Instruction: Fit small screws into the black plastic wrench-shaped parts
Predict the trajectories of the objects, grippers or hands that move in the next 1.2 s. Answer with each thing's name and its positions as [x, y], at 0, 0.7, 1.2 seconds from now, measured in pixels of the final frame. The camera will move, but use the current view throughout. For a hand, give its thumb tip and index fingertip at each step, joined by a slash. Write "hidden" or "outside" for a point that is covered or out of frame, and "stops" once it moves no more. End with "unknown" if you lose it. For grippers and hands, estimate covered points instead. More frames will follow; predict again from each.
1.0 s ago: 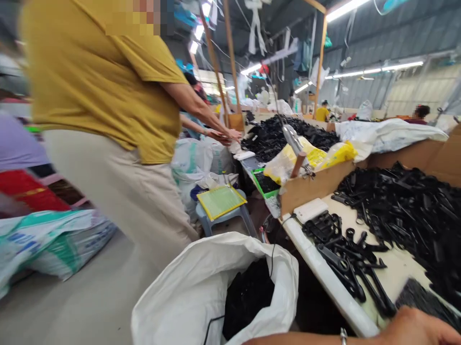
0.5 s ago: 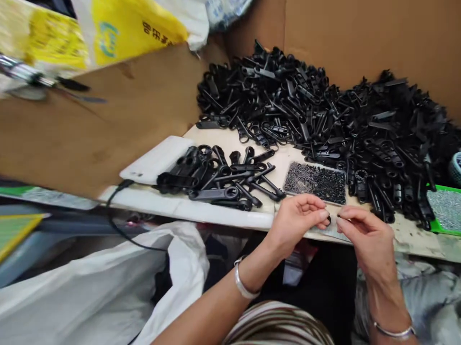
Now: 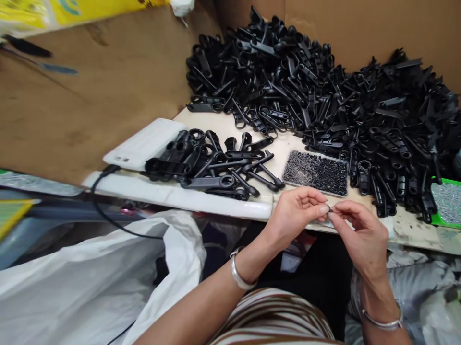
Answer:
small screw: [331, 209] [327, 209] [324, 224]
left hand: [337, 209]/[326, 205] [327, 213]/[327, 213] [322, 227]/[324, 227]
right hand: [332, 213]/[335, 209] [329, 216]/[325, 213] [328, 227]/[323, 227]

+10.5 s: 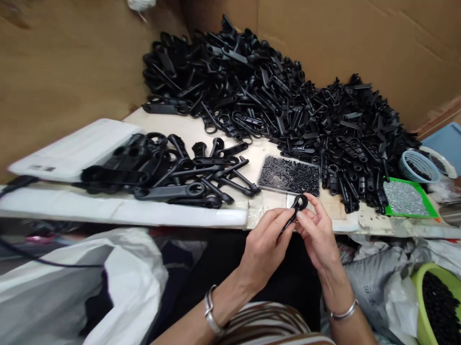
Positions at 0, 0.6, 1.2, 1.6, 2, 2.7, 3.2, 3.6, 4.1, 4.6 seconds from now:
black plastic wrench-shaped part: [292, 215] [347, 194] [337, 185] [336, 177] stops
black plastic wrench-shaped part: [246, 181] [246, 181] [247, 188] [250, 185] [286, 200] [292, 209] [293, 211] [293, 212] [291, 209] [277, 208]
left hand: [290, 223]/[298, 212] [223, 200]/[230, 199] [243, 173]/[240, 185] [246, 183]/[248, 189] [280, 211]/[279, 206] [285, 218]/[286, 217] [288, 220]/[290, 214] [287, 218]/[288, 215] [286, 215]/[289, 214] [274, 216]/[273, 218]
right hand: [297, 211]/[304, 195] [347, 165]/[345, 152] [343, 186]/[344, 175] [337, 200]/[336, 189] [310, 210]/[307, 195] [303, 208]/[301, 197] [303, 209]/[301, 200] [301, 208]/[300, 201] [298, 206]/[298, 203] [321, 211]/[318, 205]

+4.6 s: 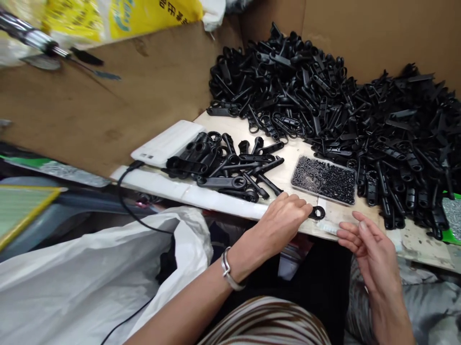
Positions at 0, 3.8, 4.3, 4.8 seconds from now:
left hand: [304, 218]/[304, 220] [312, 168]/[315, 170] [319, 174]/[314, 171] [324, 180]/[313, 175]

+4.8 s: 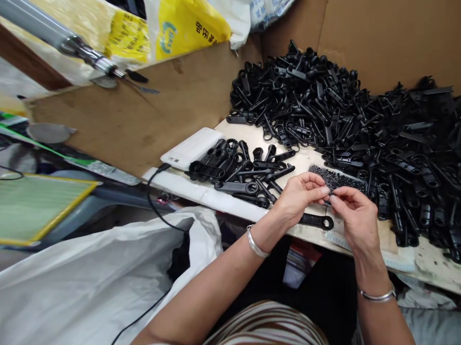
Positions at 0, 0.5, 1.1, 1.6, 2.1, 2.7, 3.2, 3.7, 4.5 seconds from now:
black plastic wrench-shaped part: [315, 220] [315, 220] [315, 220] [315, 220] [315, 220] [315, 220] [315, 220] [323, 225] [325, 228]
small screw: [331, 193] [330, 196] [331, 198] [332, 200] [332, 200] [333, 204] [335, 207] [336, 226] hidden
left hand: [335, 191]/[324, 185] [336, 196]/[324, 190] [335, 196]/[323, 190] [338, 198]/[324, 192] [337, 198]/[324, 193] [339, 203]/[326, 198] [337, 211]/[331, 206] [315, 229]/[321, 227] [315, 233]/[322, 232]
right hand: [330, 198]/[334, 192] [328, 201]/[331, 196] [331, 203]/[335, 199] [335, 204]/[337, 200] [333, 204]/[335, 200] [334, 206]/[331, 206] [339, 211]/[333, 212] [339, 229]/[336, 233] [334, 236]/[335, 247]

